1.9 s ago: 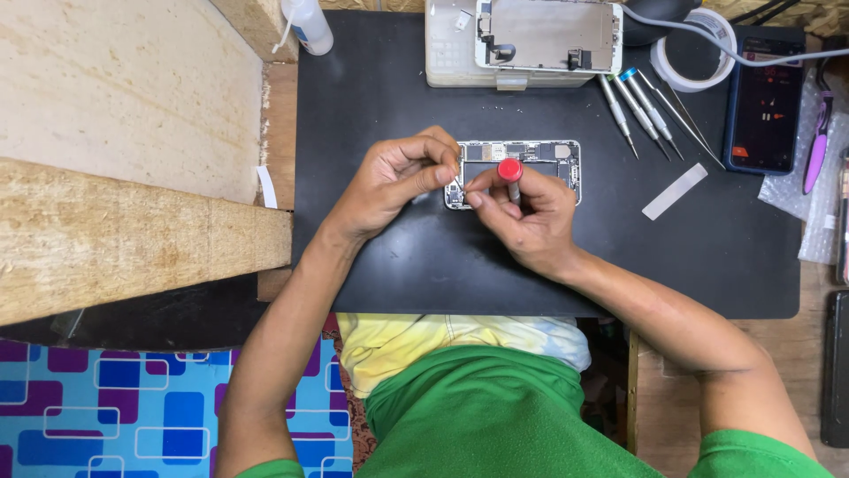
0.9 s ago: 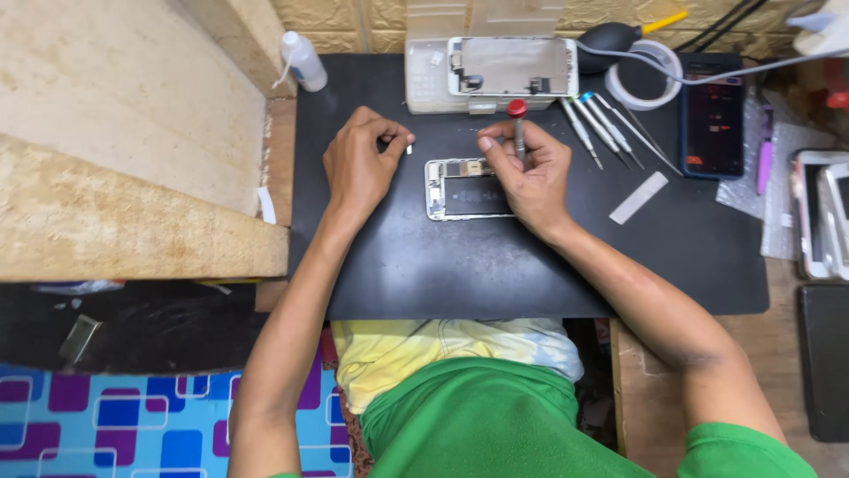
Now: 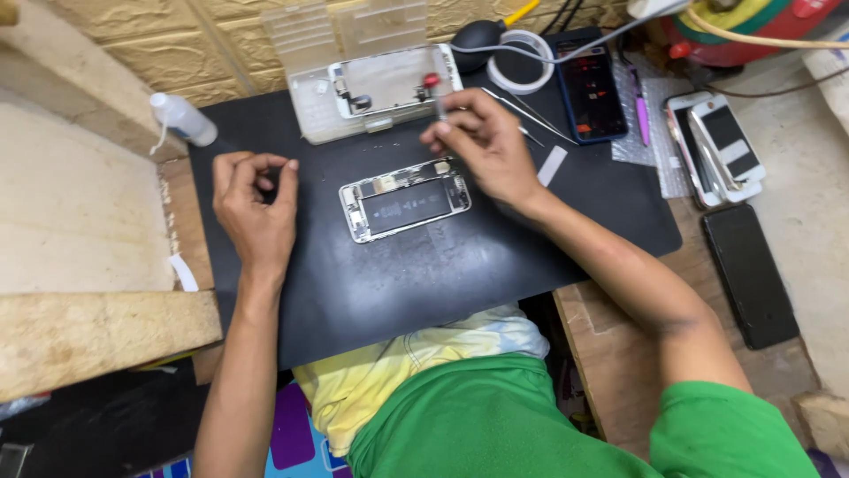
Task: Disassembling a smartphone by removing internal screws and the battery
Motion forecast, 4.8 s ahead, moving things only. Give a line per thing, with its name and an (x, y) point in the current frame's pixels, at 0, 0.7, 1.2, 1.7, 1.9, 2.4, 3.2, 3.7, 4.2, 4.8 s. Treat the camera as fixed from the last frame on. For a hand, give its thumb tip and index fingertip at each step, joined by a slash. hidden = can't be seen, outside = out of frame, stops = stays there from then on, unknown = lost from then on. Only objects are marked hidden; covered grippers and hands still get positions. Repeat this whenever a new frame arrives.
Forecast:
red-capped precision screwdriver: (440, 113) (496, 150) (499, 145) (488, 150) (480, 154) (428, 191) (366, 209) (385, 128) (353, 191) (348, 195)
left hand: (287, 161)/(281, 165) (312, 173)/(311, 164) (311, 171)/(306, 162) (329, 185)/(329, 180) (340, 202)/(338, 194) (330, 193)/(331, 184) (321, 190)/(322, 181) (294, 174)/(295, 169) (275, 168)/(277, 162) (274, 167)/(274, 161)
right hand: (438, 130)/(440, 110) (489, 154)/(494, 129) (492, 146)/(498, 124) (480, 153)/(485, 130) (473, 157)/(477, 133) (414, 209)/(407, 198) (357, 232)/(352, 218) (377, 145)/(377, 119) (351, 208)/(353, 168) (347, 209)/(346, 172)

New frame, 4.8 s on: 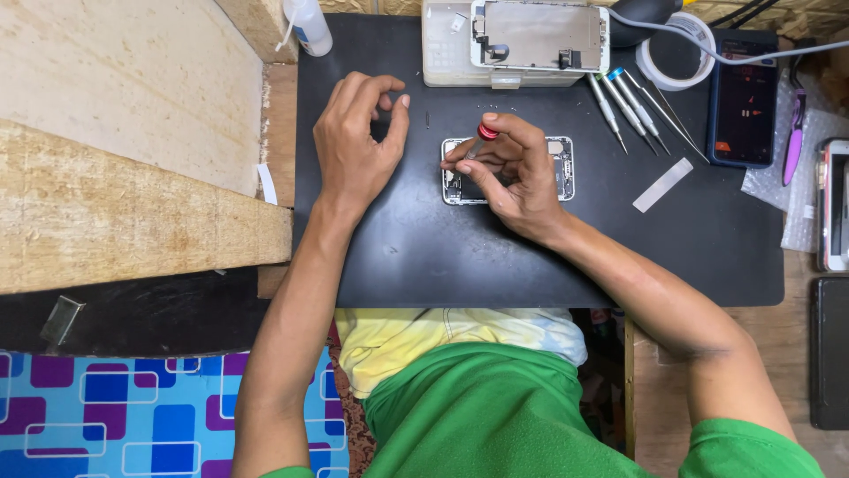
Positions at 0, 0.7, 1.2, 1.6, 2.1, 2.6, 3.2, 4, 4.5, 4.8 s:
red-capped precision screwdriver: (474, 151) (468, 155) (457, 168) (460, 168) (465, 158) (469, 155) (468, 153) (512, 111) (506, 116) (501, 119)
left hand: (399, 97)/(401, 92) (400, 99)/(402, 93) (404, 100)/(406, 95) (405, 102)/(407, 96) (405, 100)/(407, 96) (407, 101)/(409, 98) (410, 103)/(413, 99) (451, 154)/(451, 161) (409, 117)/(411, 115) (403, 119)/(411, 114)
right hand: (463, 166)/(485, 126) (459, 168)/(481, 129) (457, 178)/(467, 141) (469, 172)/(470, 142) (449, 185)/(477, 132) (454, 175)/(485, 127) (457, 177)/(482, 123) (490, 124)/(564, 63) (485, 132)/(555, 67) (480, 135)/(545, 71)

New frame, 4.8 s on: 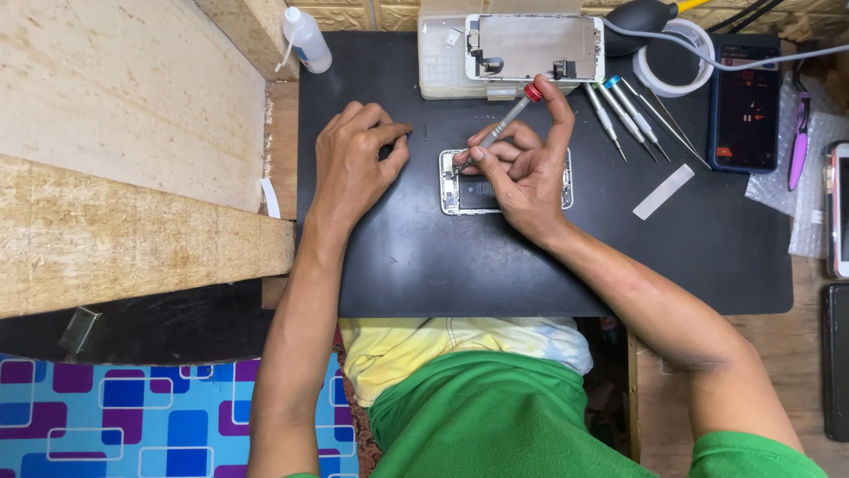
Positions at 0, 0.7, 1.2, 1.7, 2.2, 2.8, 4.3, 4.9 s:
red-capped precision screwdriver: (495, 133) (465, 167) (502, 134) (513, 152) (501, 182) (504, 187) (506, 187) (494, 191)
left hand: (400, 134)/(408, 128) (395, 117)/(393, 125) (425, 139)/(422, 145) (437, 151)/(430, 157) (444, 157)/(438, 157) (452, 157)/(449, 156) (451, 158)/(443, 164) (431, 138)/(433, 132)
right hand: (474, 149)/(537, 85) (454, 186)/(478, 139) (480, 145)/(533, 105) (503, 159)/(521, 137) (499, 184)/(497, 180) (499, 185)/(499, 186) (494, 193)/(492, 175) (492, 192)/(491, 185)

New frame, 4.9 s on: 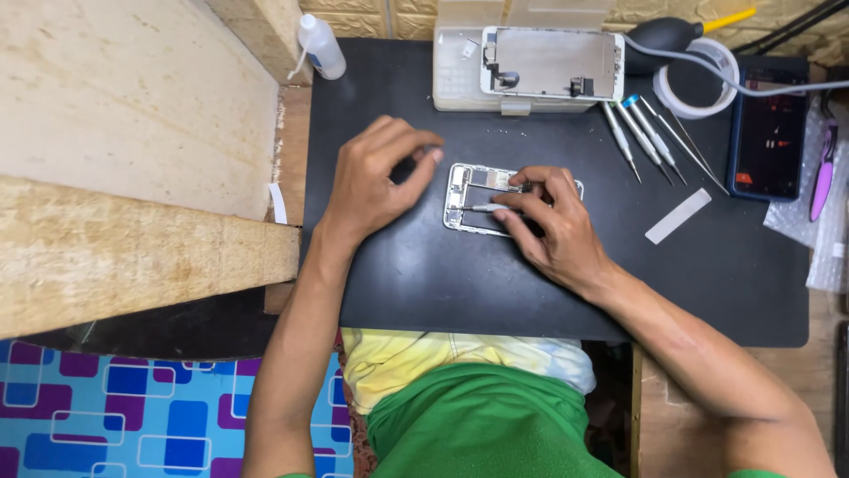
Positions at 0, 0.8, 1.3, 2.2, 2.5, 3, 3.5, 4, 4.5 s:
red-capped precision screwdriver: (501, 207) (497, 207) (503, 207) (519, 192) (518, 192) (519, 193) (522, 205) (469, 216) (466, 207)
left hand: (440, 151)/(442, 146) (412, 126)/(412, 122) (432, 143)/(425, 146) (438, 171)/(440, 165) (411, 143)/(410, 139) (408, 146)/(414, 143) (423, 142)/(432, 131) (404, 132)/(415, 125) (404, 134)/(415, 127)
right hand: (500, 209)/(498, 201) (500, 206)/(497, 200) (493, 211)/(493, 201) (511, 194)/(511, 182) (509, 195)/(509, 183) (511, 195)/(510, 183) (502, 217)/(506, 201) (450, 224)/(450, 215) (450, 217)/(449, 209)

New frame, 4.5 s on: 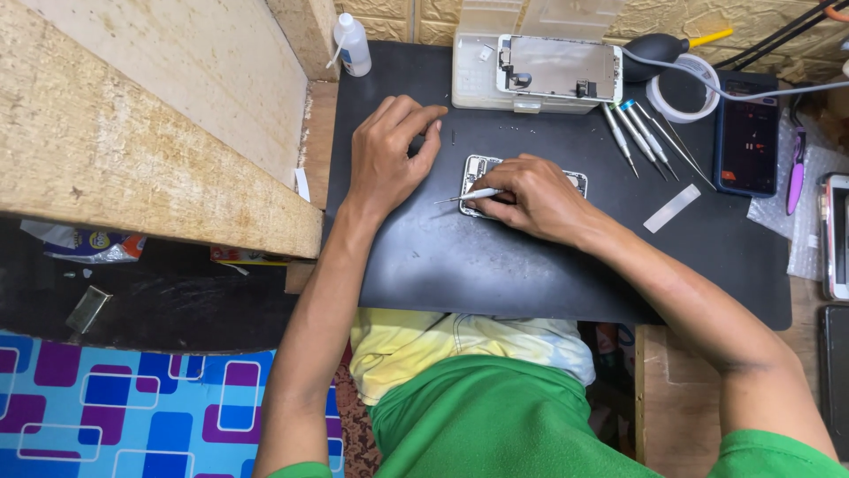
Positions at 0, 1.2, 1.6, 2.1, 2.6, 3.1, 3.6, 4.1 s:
red-capped precision screwdriver: (486, 193) (447, 128) (449, 119) (559, 159) (644, 185) (605, 162) (499, 156) (492, 167)
left hand: (435, 120)/(446, 113) (384, 92)/(391, 80) (384, 91)/(389, 81) (474, 184)/(466, 123) (503, 220)/(499, 154) (513, 221)/(498, 144) (462, 136)/(463, 122) (462, 131)/(462, 118)
right hand: (471, 202)/(470, 194) (437, 137)/(434, 128) (444, 127)/(440, 118) (539, 187)/(549, 163) (644, 211)/(640, 194) (584, 171)/(575, 166) (489, 171)/(516, 121) (479, 179)/(501, 137)

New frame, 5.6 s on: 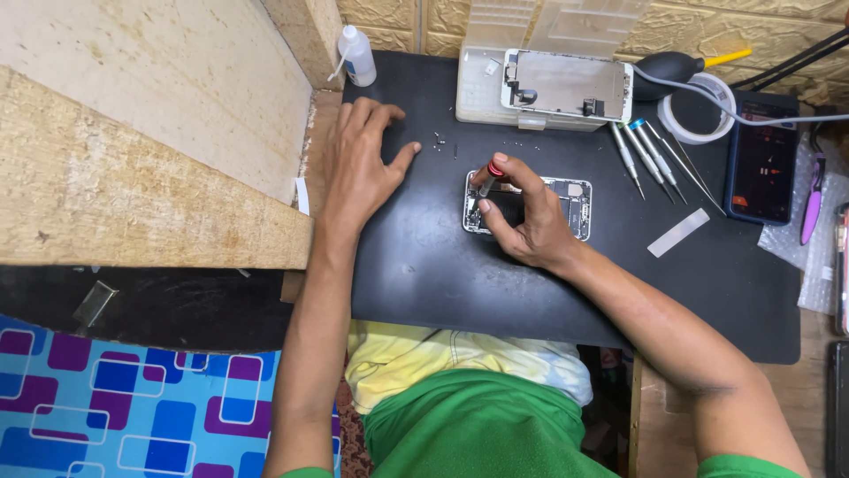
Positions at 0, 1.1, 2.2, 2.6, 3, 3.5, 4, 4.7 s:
red-capped precision screwdriver: (486, 186) (486, 190) (529, 149) (526, 151) (516, 166) (491, 200) stops
left hand: (413, 146)/(401, 118) (444, 144)/(444, 135) (417, 136)/(417, 139) (416, 143)/(420, 142) (410, 135)/(414, 130) (424, 127)/(425, 121) stops
right hand: (483, 201)/(496, 156) (474, 211)/(496, 158) (507, 163)/(583, 106) (506, 166)/(577, 105) (499, 186)/(552, 128) (477, 212)/(502, 170) (472, 215)/(487, 175) (478, 213)/(492, 174)

